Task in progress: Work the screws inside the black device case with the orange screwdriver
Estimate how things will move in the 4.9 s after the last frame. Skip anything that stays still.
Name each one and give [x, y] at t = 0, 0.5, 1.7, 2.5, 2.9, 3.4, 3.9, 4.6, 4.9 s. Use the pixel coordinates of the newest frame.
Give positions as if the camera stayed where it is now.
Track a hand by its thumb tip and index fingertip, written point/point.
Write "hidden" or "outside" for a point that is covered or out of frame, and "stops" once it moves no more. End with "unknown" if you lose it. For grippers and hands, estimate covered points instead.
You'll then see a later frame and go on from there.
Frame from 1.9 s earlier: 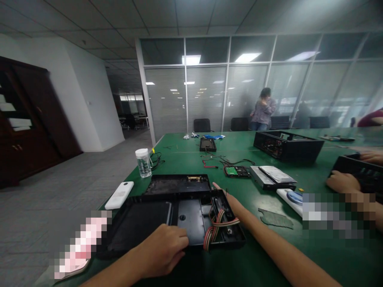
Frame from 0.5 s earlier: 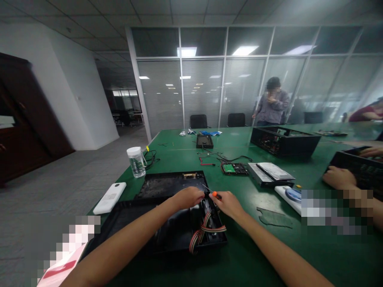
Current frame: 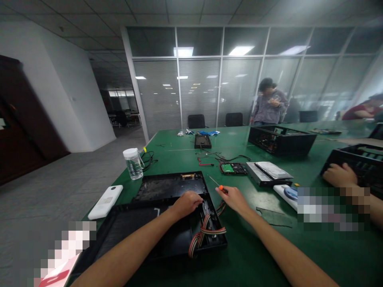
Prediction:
orange-handled screwdriver: [221, 188] [223, 177] [214, 193] [206, 189] [206, 188] [219, 190] [244, 184] [247, 281] [226, 249]
black case half with ribbon cables: [160, 231] [160, 231] [160, 231] [160, 231] [160, 231] [160, 231] [160, 231] [172, 235] [168, 227]
black case cover with gold connector: [171, 187] [171, 187] [171, 187] [171, 187] [171, 187] [171, 187] [171, 187] [171, 187] [169, 178]
left hand: [202, 202]/[204, 203] [201, 204]/[203, 204] [201, 205]/[204, 205] [201, 205]/[202, 205] [201, 205]/[202, 206] [200, 205]/[204, 204] [184, 215]/[184, 215] [178, 203]/[177, 202] [173, 194]/[172, 192]
right hand: [218, 190]/[222, 197] [231, 181]/[229, 178] [214, 186]/[221, 191] [205, 177]/[212, 180] [202, 178]/[211, 178] [228, 179]/[224, 186] [233, 183]/[238, 190] [258, 271]/[241, 260] [238, 246]/[229, 240]

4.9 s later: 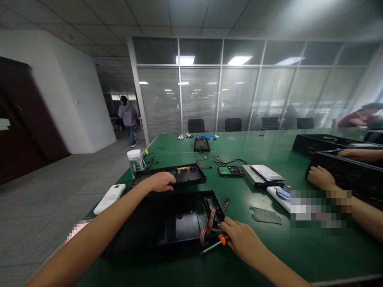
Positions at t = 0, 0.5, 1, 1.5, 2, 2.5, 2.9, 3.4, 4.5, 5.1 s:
orange-handled screwdriver: [220, 241] [222, 211] [223, 193] [219, 192] [219, 193] [221, 193] [224, 188] [219, 181] [209, 191] [204, 188]
black case half with ribbon cables: [168, 222] [165, 202] [164, 186] stops
black case cover with gold connector: [169, 177] [163, 219] [171, 219] [173, 217] [172, 216] [172, 215] [169, 218] stops
left hand: [173, 191]/[172, 189] [166, 247]/[165, 245] [182, 245]/[180, 237] [202, 204]/[204, 204] [204, 199]/[204, 200] [205, 198]/[207, 201] [205, 198]/[206, 202] [205, 200]/[207, 203] [201, 204]/[203, 194] [201, 204]/[203, 194]

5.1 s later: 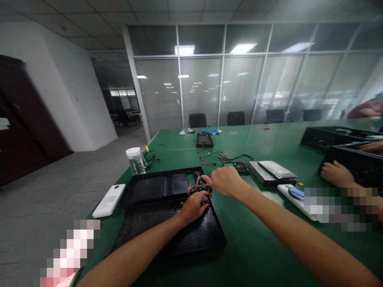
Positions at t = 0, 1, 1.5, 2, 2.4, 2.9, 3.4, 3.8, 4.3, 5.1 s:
orange-handled screwdriver: [211, 190] [214, 193] [245, 177] [221, 212] [228, 273] [211, 223] [211, 183] [236, 180] [221, 191] [224, 187]
black case half with ribbon cables: [165, 186] [165, 186] [165, 186] [165, 186] [167, 186] [164, 188] [172, 228] [164, 229] [165, 229] [160, 229]
black case cover with gold connector: [171, 229] [171, 229] [171, 229] [171, 229] [174, 240] [165, 220] [174, 186] stops
left hand: [207, 206]/[208, 194] [207, 206]/[209, 196] [211, 214]/[215, 207] [207, 202]/[204, 195] [179, 200]/[177, 191] [179, 203]/[179, 200] [178, 266]/[178, 263] [176, 265]/[171, 258] [183, 203]/[184, 204] [201, 201]/[204, 201]
right hand: [204, 177]/[215, 180] [212, 182]/[222, 186] [249, 178]/[246, 183] [222, 216]/[217, 213] [243, 273]/[227, 259] [218, 225]/[215, 221] [220, 192]/[218, 192] [234, 184]/[234, 188] [220, 196]/[224, 203] [224, 191]/[229, 199]

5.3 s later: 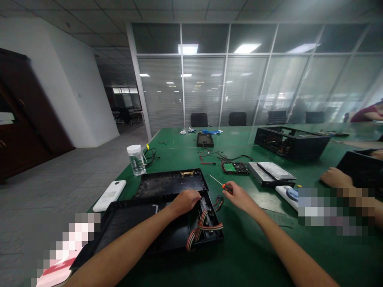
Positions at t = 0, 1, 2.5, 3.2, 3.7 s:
orange-handled screwdriver: [223, 186] [216, 191] [208, 191] [203, 189] [206, 191]
right hand: [225, 191]/[225, 189] [226, 186]/[224, 185] [210, 184]/[219, 186] [199, 181]/[207, 179] [208, 181]/[217, 188]

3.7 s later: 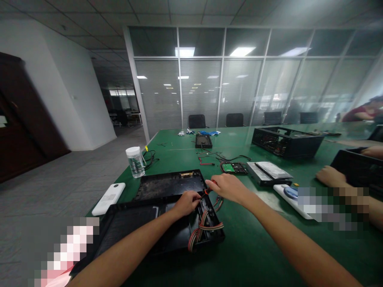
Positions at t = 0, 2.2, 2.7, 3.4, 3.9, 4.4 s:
orange-handled screwdriver: [206, 191] hidden [228, 192] [222, 194] [224, 191] [228, 187]
black case half with ribbon cables: [159, 226] [164, 187] stops
black case cover with gold connector: [171, 185] [166, 220] [169, 223] stops
left hand: [199, 202]/[202, 202] [167, 253]/[169, 252] [177, 254]/[175, 248] [205, 205]/[205, 208] [207, 201]/[206, 203] [207, 203]/[208, 207]
right hand: [208, 182]/[217, 188] [212, 196]/[204, 187] [234, 194]/[230, 190] [227, 195]/[223, 192] [228, 193]/[223, 191] [229, 189]/[227, 189]

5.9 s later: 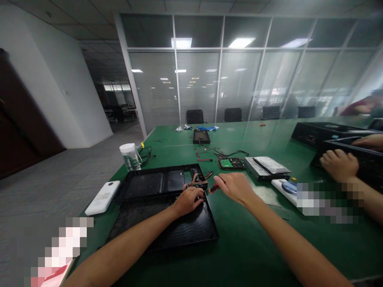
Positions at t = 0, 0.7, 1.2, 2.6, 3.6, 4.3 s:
orange-handled screwdriver: [212, 190] [205, 185] [206, 186] [211, 186] [234, 187] [227, 251]
black case cover with gold connector: [164, 223] [164, 223] [164, 223] [164, 223] [164, 223] [176, 225]
left hand: [202, 201]/[204, 194] [202, 201]/[204, 195] [202, 201]/[204, 195] [202, 201]/[204, 198] [202, 206]/[208, 203] [172, 195]/[173, 191]
right hand: [215, 181]/[221, 185] [201, 172]/[209, 173] [204, 173]/[208, 174] [211, 175]/[217, 182] [223, 189]/[225, 198] [242, 250]/[228, 243]

